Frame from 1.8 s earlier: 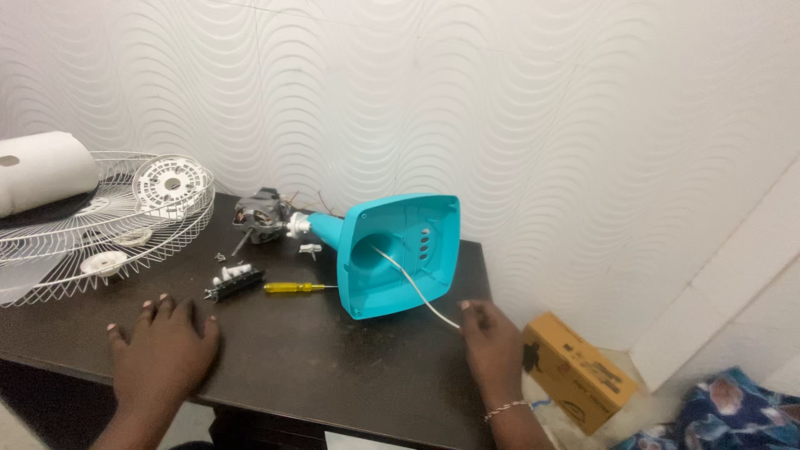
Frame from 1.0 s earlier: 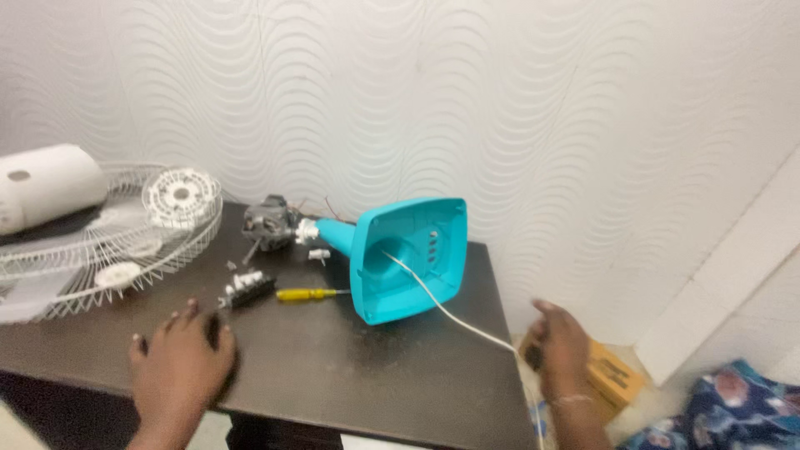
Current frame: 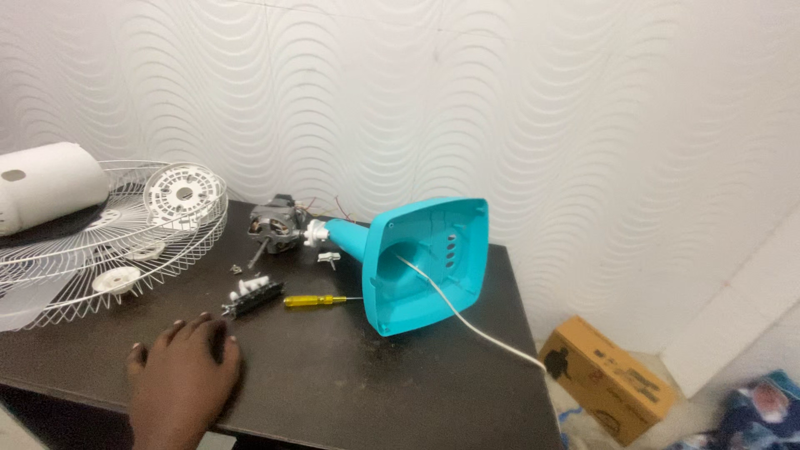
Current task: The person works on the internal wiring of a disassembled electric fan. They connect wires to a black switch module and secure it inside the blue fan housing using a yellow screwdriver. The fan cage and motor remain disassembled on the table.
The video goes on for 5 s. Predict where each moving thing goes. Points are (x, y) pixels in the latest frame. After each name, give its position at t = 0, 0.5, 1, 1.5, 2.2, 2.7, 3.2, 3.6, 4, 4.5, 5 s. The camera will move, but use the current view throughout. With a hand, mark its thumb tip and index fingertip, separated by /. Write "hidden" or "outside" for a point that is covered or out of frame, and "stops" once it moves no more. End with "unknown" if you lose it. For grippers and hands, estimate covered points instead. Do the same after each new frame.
black switch module with white buttons: (255, 299) (255, 299) (255, 299) (255, 299) (239, 279) (391, 304) (452, 241) (483, 245) (475, 243) (448, 248) (461, 270)
white cylindrical capacitor with wires: hidden (581, 442) (560, 365) (452, 304) (463, 276) (460, 297) (484, 297) (479, 294) (479, 290) (492, 295) (481, 300)
left hand: (233, 346)/(213, 328) (230, 339)/(209, 321) (233, 332)/(223, 305) (294, 328)/(290, 304) (230, 301)/(219, 289) (367, 323)/(356, 300) (455, 257)/(443, 237) (467, 255)/(459, 238) (463, 257)/(453, 249) (444, 271)/(431, 252) (461, 271)/(448, 247)
right hand: (565, 421)/(569, 434) (587, 407)/(580, 404) (582, 357)/(555, 328) (430, 299)/(430, 280) (449, 262)/(450, 244) (474, 253)/(473, 255) (503, 253)/(509, 249) (489, 256)/(499, 244) (495, 250)/(490, 246) (520, 255)/(508, 254) (489, 259)/(486, 258)

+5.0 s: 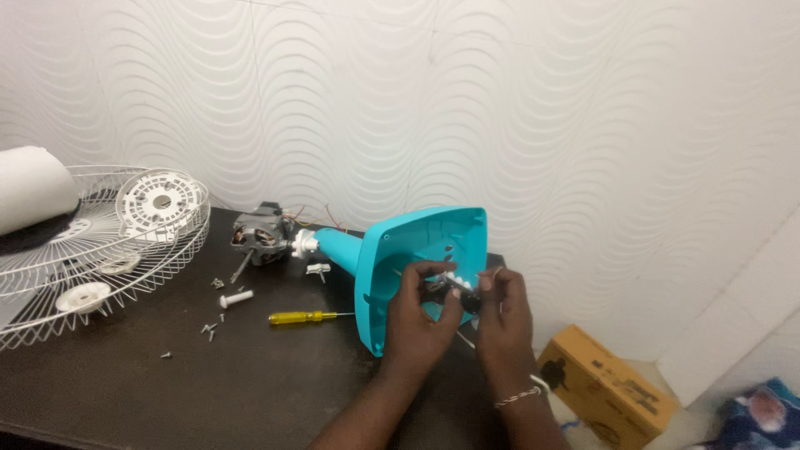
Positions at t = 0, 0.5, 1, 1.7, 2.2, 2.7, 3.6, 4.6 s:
black switch module with white buttons: (455, 290) (456, 283) (459, 292) (454, 285) (450, 286) (452, 281) (452, 272) (451, 271)
white cylindrical capacitor with wires: (476, 323) hidden hidden (469, 330) (466, 333) (464, 334) stops
left hand: (455, 292)/(442, 266) (442, 278)/(437, 252) (452, 284)/(448, 257) (451, 283)/(447, 256) (444, 276)/(433, 258) (451, 282)/(450, 273) stops
right hand: (486, 278)/(482, 277) (479, 279)/(479, 282) (472, 278)/(474, 272) (470, 279)/(471, 279) (466, 277)/(462, 282) stops

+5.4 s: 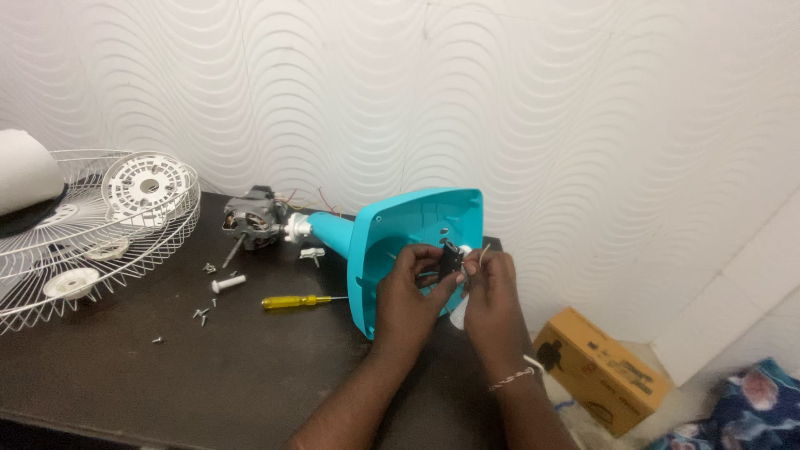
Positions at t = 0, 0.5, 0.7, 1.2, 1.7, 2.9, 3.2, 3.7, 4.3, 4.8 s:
black switch module with white buttons: (450, 262) (449, 262) (451, 262) (442, 258) (444, 258) (448, 250) (448, 256) (441, 251) (447, 255) (437, 247)
left hand: (460, 277)/(438, 253) (455, 273)/(441, 248) (456, 274)/(442, 251) (450, 270)/(441, 247) (453, 271)/(450, 253) (449, 267)/(440, 258) (461, 273)/(441, 242) (450, 268)/(433, 242) (456, 272)/(439, 243) (440, 264)/(445, 253)
right hand: (470, 261)/(466, 267) (469, 262)/(463, 266) (470, 262)/(469, 263) (470, 261)/(467, 266) (465, 262)/(462, 267) (452, 270)/(456, 262) (463, 264)/(457, 262) (467, 263)/(461, 263) (466, 262)/(461, 263) (462, 258)/(455, 265)

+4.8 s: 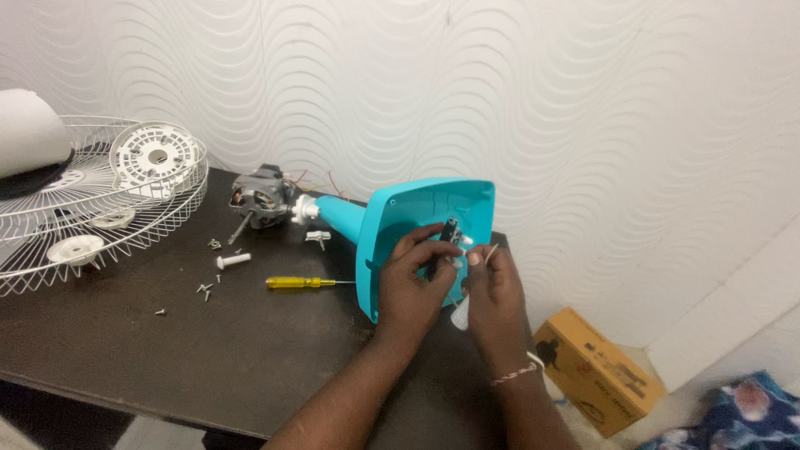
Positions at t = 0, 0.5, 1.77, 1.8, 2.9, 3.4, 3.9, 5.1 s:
left hand: (449, 259)/(455, 247) (466, 270)/(465, 253) (459, 264)/(452, 242) stops

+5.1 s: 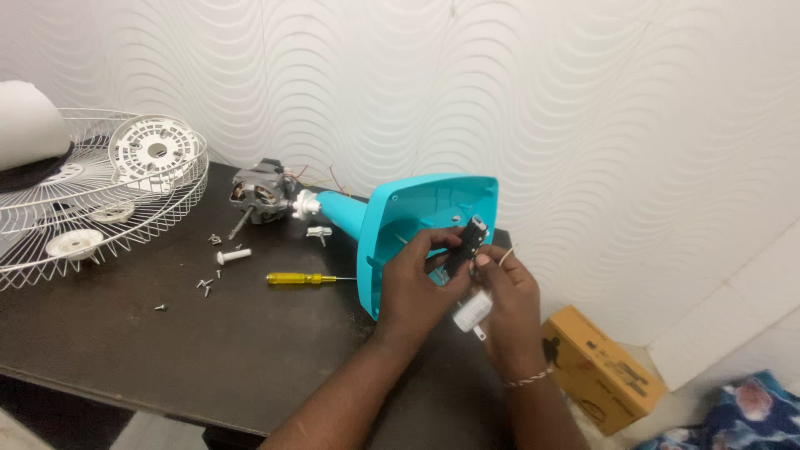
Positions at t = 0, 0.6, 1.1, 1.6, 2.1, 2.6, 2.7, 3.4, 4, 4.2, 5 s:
left hand: (468, 263)/(456, 241) (465, 265)/(451, 236) (463, 261)/(451, 234) (463, 254)/(457, 241) (468, 256)/(462, 246) (456, 250)/(456, 250) (455, 249)/(454, 249) (459, 254)/(448, 243) stops
right hand: (482, 259)/(475, 252) (497, 261)/(491, 252) (480, 251)/(477, 252) (471, 255)/(466, 257) (467, 257)/(467, 258) (464, 260)/(470, 252) (463, 259)/(467, 250) (468, 253)/(468, 252) (477, 258)/(475, 259) stops

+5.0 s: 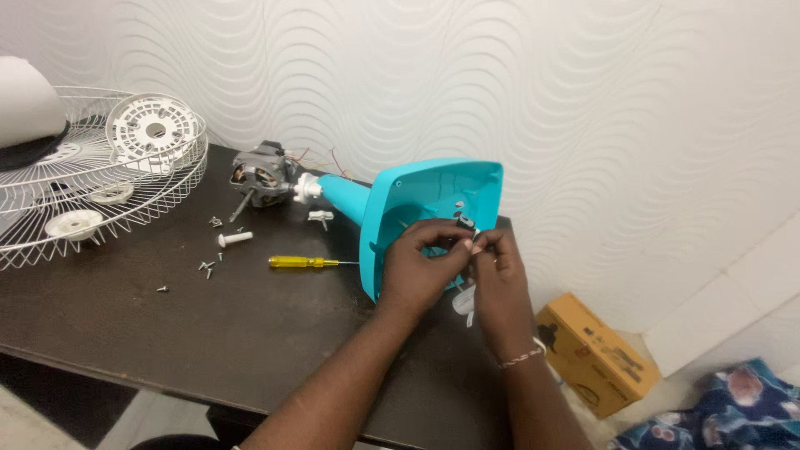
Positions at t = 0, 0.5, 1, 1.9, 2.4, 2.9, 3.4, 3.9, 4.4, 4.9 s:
left hand: (466, 244)/(465, 236) (468, 249)/(462, 236) (463, 243)/(454, 241) (457, 244)/(448, 236) (446, 240)/(442, 225) stops

